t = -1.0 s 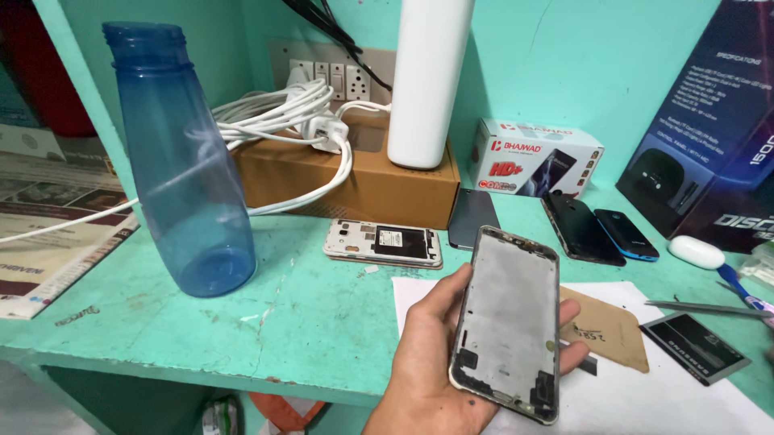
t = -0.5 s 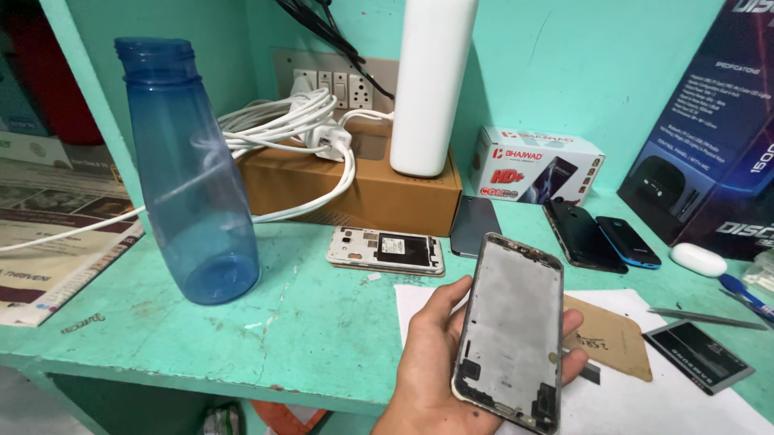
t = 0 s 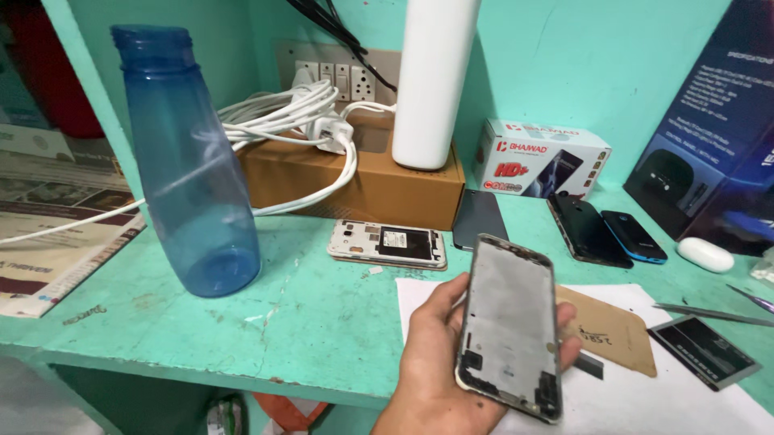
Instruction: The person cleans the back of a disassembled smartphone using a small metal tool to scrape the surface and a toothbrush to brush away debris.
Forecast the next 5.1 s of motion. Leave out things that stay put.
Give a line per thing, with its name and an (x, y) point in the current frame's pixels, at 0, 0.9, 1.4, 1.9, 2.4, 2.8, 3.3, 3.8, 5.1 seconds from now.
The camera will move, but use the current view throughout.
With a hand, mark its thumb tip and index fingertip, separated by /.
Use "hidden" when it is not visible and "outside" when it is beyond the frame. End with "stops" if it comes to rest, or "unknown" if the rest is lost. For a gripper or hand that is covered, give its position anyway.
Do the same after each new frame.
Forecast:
disassembled smartphone frame with grey metal plate: (510, 325) (500, 321) (503, 321) (500, 317) (503, 315) (499, 310) (485, 304) (486, 301) (550, 368)
blue and pink toothbrush: (756, 226) (601, 392) (588, 369) (594, 384) (594, 372) (674, 381) (669, 389) (665, 363) (604, 316)
left hand: (465, 278)/(532, 274) (453, 277)/(524, 277) (455, 279)/(526, 279) (454, 277)/(523, 275) (454, 274)/(523, 278) (450, 269)/(514, 277) (434, 264)/(485, 267) (435, 265)/(497, 263) (482, 307)/(564, 305)
right hand: (664, 373)/(685, 385) (626, 386)/(654, 410) (624, 363)/(656, 388) (634, 383)/(667, 407) (641, 373)/(696, 407) (697, 395)/(742, 429) (701, 393)/(729, 423) (705, 376)/(736, 415) (640, 326)/(672, 360)

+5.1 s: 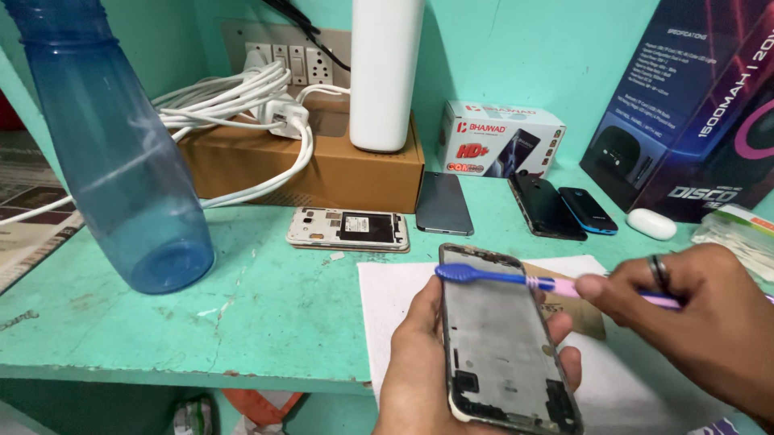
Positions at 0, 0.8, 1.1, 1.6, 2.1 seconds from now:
disassembled smartphone frame with grey metal plate: (502, 337) (503, 353) (473, 354) (437, 358) (430, 363)
blue and pink toothbrush: (558, 285) (566, 274) (566, 284) (576, 309) (554, 314)
left hand: (436, 282)/(515, 274) (468, 280)/(568, 327) (438, 271)/(531, 300) (409, 278)/(497, 290) (416, 285)/(467, 284)
right hand: (590, 292)/(619, 321) (606, 290)/(616, 319) (604, 300)/(624, 335) (611, 321)/(621, 359) (587, 328)/(609, 369)

